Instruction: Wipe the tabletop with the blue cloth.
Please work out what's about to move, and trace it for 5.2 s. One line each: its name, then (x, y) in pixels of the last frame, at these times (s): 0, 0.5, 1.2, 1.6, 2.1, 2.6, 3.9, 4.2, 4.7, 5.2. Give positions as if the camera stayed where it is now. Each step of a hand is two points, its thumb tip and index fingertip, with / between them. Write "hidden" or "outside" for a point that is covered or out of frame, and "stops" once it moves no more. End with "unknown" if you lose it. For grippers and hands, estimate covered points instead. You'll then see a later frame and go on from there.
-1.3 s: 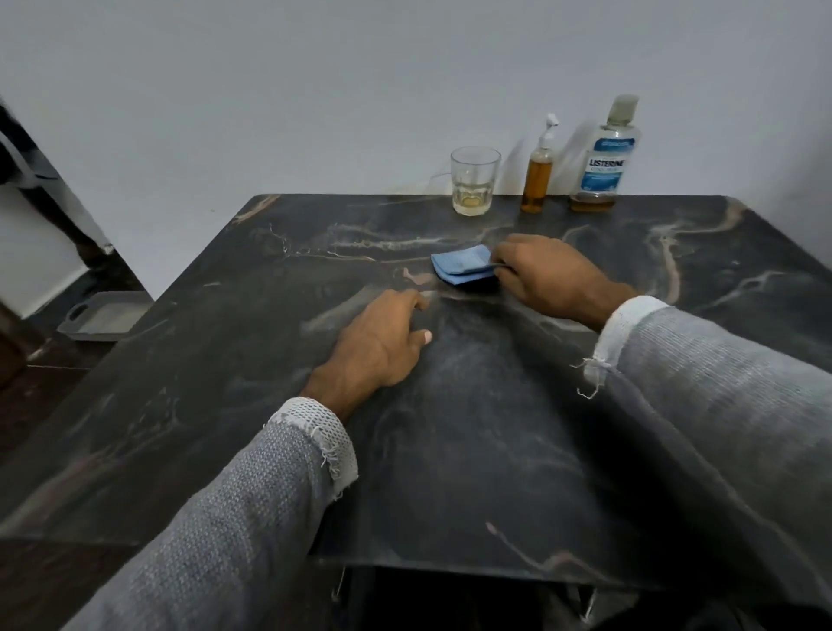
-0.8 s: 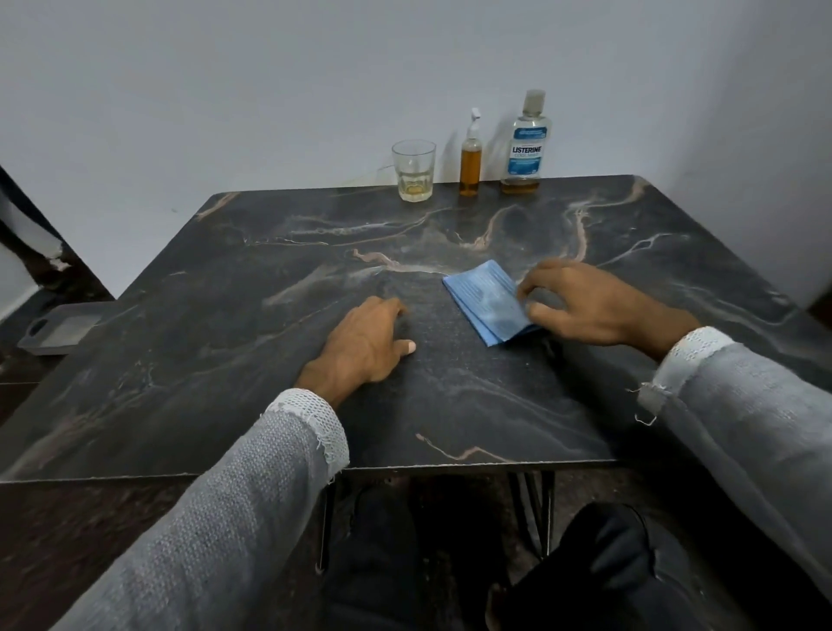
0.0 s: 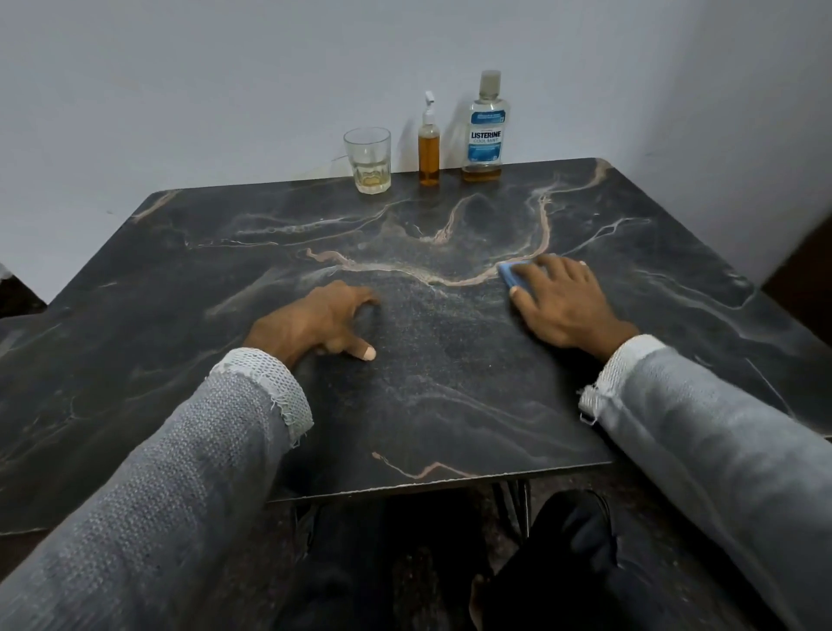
folded blue cloth: (512, 277) (464, 288) (452, 261) (479, 216) (461, 222) (393, 237) (311, 277) (368, 302) (369, 270) (369, 245)
left hand: (373, 355)/(379, 302) (374, 361)/(387, 301) (373, 360)/(395, 291) (373, 359)/(395, 289) (380, 353)/(402, 285) (382, 345)/(393, 277) (287, 278)/(289, 237) (272, 289)/(272, 246) (266, 286)/(270, 239) (294, 313)/(291, 274)
right hand: (514, 290)/(515, 268) (464, 304)/(459, 273) (445, 278)/(443, 252) (471, 226)/(476, 208) (458, 229)/(464, 212) (391, 252)/(384, 232) (305, 299)/(300, 275) (376, 315)/(366, 285) (256, 349)/(249, 318) (365, 256)/(370, 235)

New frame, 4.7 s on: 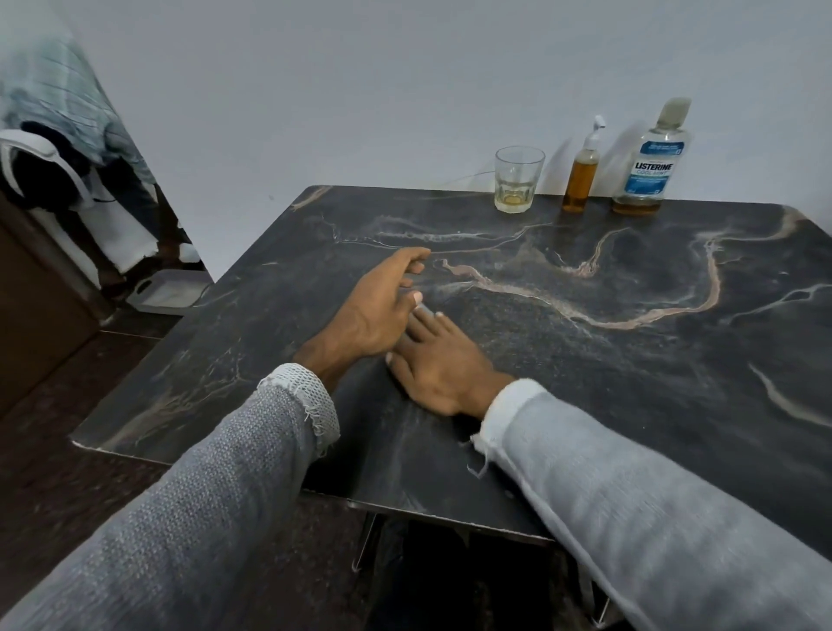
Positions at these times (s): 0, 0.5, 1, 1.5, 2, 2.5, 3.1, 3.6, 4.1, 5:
folded blue cloth: (505, 292) (506, 265) (502, 278) (426, 246) (543, 302) (463, 333) (467, 250) (448, 207) (440, 199) (438, 199)
left hand: (415, 293)/(427, 249) (432, 323)/(434, 284) (433, 335)/(439, 273) (428, 338)/(428, 269) (435, 341)/(432, 292) (432, 359)/(430, 303) (427, 318)/(425, 269) (423, 296)/(427, 232) (425, 290)/(431, 208) (425, 291)/(431, 210)
right hand: (392, 352)/(387, 318) (501, 276)/(507, 255) (498, 274)/(503, 255) (421, 264)/(423, 241) (539, 299)/(544, 277) (452, 338)/(462, 304) (445, 269)/(459, 247) (425, 228)/(440, 209) (418, 217)/(434, 198) (412, 207)/(434, 190)

